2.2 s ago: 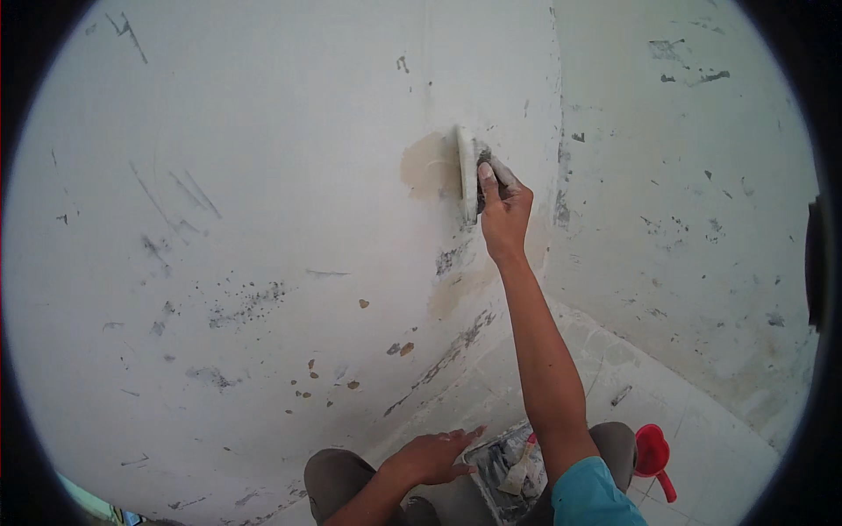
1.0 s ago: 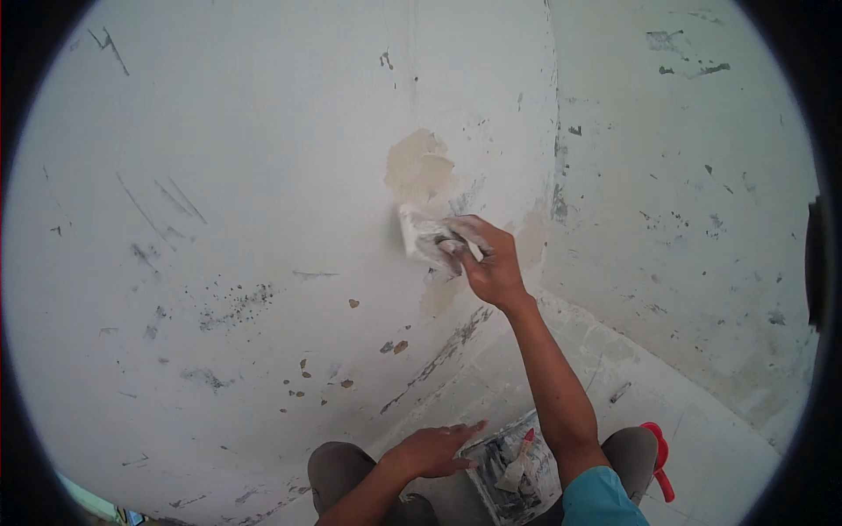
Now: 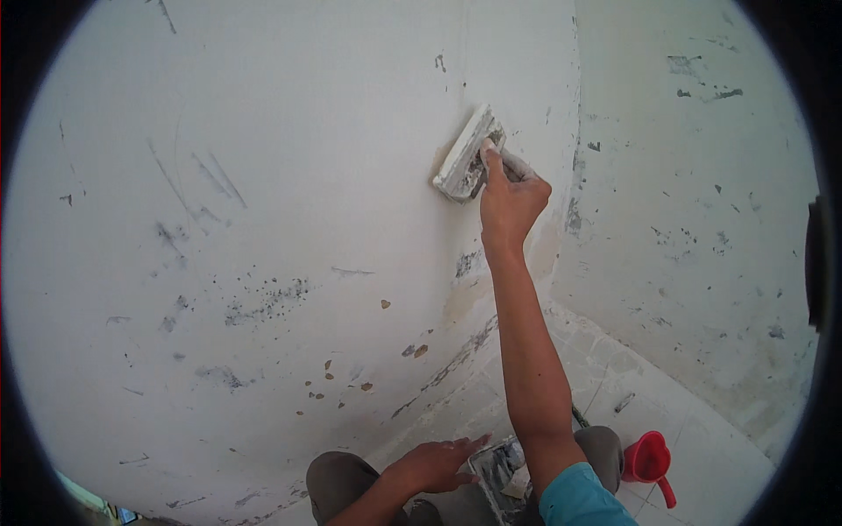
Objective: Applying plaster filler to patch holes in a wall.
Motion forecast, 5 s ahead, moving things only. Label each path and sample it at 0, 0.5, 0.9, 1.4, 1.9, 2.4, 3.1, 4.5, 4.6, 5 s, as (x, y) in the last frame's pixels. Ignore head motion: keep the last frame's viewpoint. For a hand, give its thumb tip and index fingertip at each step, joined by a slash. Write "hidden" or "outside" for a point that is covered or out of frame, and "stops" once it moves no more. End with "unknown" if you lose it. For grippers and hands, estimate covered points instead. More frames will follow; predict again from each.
plaster-covered rectangular trowel: (467, 155) (489, 221) (485, 197) (423, 248) (516, 242) (540, 210) (512, 138) (533, 167) (535, 163) (517, 130)
left hand: (478, 480)/(489, 435) (466, 478)/(475, 433) (470, 477)/(479, 431) (469, 477)/(480, 432) (478, 473)/(485, 429) (482, 470)/(492, 426) (484, 468)/(495, 427) (493, 458)/(502, 417) stops
right hand: (491, 148)/(495, 155) (503, 212)/(506, 199) (496, 198)/(501, 188) (453, 259)/(457, 238) (531, 259)/(518, 238) (554, 213)/(555, 201) (531, 156)/(532, 133) (545, 167)/(539, 154) (547, 163)/(546, 151) (533, 148)/(536, 129)

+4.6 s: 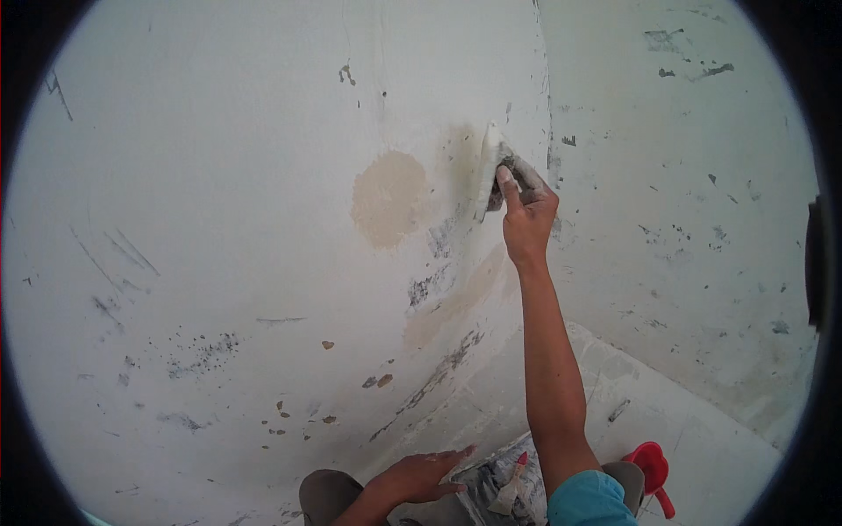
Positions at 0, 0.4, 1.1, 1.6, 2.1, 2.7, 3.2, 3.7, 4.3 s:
plaster-covered rectangular trowel: (492, 171) (469, 135) (513, 168) (449, 175) (461, 156) (497, 170) (470, 145) (491, 244) (478, 185)
right hand: (505, 170)/(504, 156) (490, 154)/(491, 131) (518, 162)/(513, 155) (469, 172)/(469, 162) (470, 152)/(481, 145) (509, 160)/(514, 158) (485, 141)/(491, 135) (502, 235)/(505, 227) (490, 193)/(500, 186)

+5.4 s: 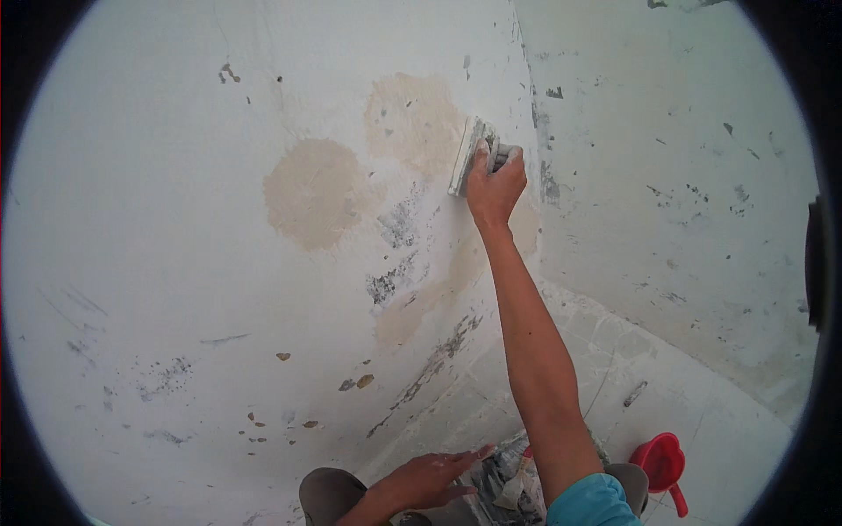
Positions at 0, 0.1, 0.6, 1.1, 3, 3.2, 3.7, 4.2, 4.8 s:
plaster-covered rectangular trowel: (472, 156) (472, 160) (435, 158) (454, 193) (508, 321) (505, 332) (424, 371) (537, 329) (557, 442)
left hand: (473, 489)/(490, 444) (469, 487)/(484, 443) (465, 489)/(479, 445) (475, 483)/(489, 441) (457, 512)/(468, 468) (463, 509)/(476, 473) (435, 461)/(414, 440) (403, 488)/(396, 472) (543, 478)/(560, 450)
right hand: (480, 150)/(494, 154) (487, 152)/(497, 157) (450, 153)/(462, 154) (467, 185)/(464, 183) (536, 336)/(514, 310) (530, 346)/(507, 320) (451, 391)/(423, 372) (573, 353)/(553, 313) (592, 468)/(593, 438)

